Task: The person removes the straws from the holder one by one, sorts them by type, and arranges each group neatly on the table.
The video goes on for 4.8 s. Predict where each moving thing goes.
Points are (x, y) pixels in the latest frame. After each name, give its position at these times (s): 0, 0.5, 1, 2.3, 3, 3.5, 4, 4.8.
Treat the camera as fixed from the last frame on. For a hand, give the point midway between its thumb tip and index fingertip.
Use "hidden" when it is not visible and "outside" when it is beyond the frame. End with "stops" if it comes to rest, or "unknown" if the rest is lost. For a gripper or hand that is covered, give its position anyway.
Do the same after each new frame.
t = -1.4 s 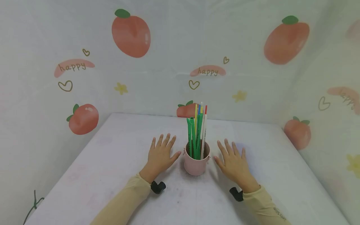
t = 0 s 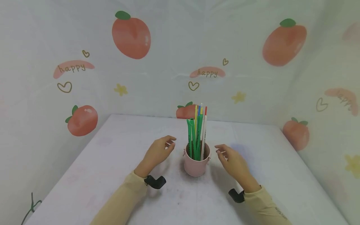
left hand: (173, 143) (179, 136) (186, 139) (189, 143) (186, 137) (187, 140) (187, 141) (184, 135)
right hand: (215, 151) (210, 149) (205, 159) (200, 166) stops

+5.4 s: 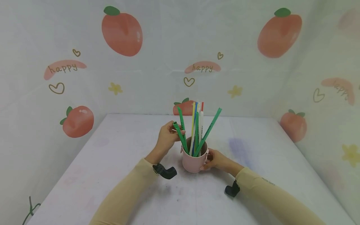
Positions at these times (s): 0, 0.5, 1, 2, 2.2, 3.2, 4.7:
green wrapped straw: (184, 133) (186, 133) (186, 134) (185, 133) (185, 133) (188, 134) (156, 92)
left hand: (182, 131) (184, 131) (184, 130) (183, 130) (182, 130) (185, 132) (151, 87)

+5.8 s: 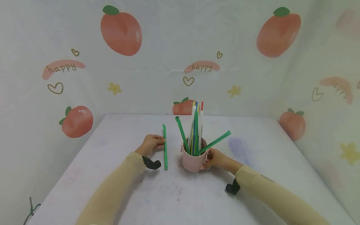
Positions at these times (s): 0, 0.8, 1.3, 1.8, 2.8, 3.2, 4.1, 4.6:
left hand: (163, 140) (167, 144) (167, 145) (167, 145) (166, 140) (169, 129) (181, 136) (182, 137)

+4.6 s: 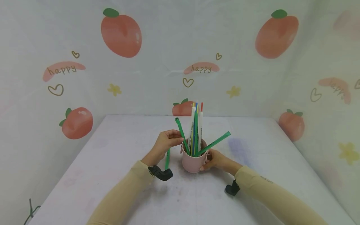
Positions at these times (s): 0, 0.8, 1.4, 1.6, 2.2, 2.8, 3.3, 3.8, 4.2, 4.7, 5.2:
green wrapped straw: (184, 139) (180, 132) (167, 115) (164, 120) (161, 138) (160, 151) (162, 153) stops
left hand: (181, 138) (176, 126) (161, 106) (158, 106) (158, 124) (159, 136) (161, 140) (162, 142) stops

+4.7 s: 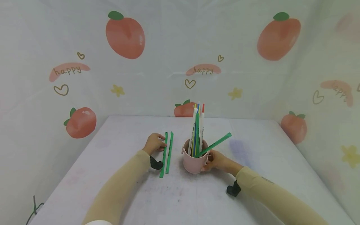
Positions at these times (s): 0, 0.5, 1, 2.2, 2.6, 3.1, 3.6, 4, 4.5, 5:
left hand: (164, 143) (164, 143) (164, 143) (162, 140) (162, 136) (175, 129) (196, 138) (203, 144) (208, 147) (209, 148)

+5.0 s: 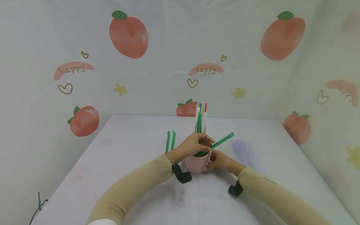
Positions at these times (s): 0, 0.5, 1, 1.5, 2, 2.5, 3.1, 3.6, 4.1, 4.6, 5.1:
green wrapped straw: (217, 144) (217, 145) (215, 145) (209, 137) (199, 125) (180, 117) (171, 129) (164, 139) (162, 149) (161, 152) (161, 153)
left hand: (211, 147) (211, 149) (211, 148) (208, 138) (197, 123) (177, 109) (167, 116) (162, 128) (161, 138) (161, 142) (161, 143)

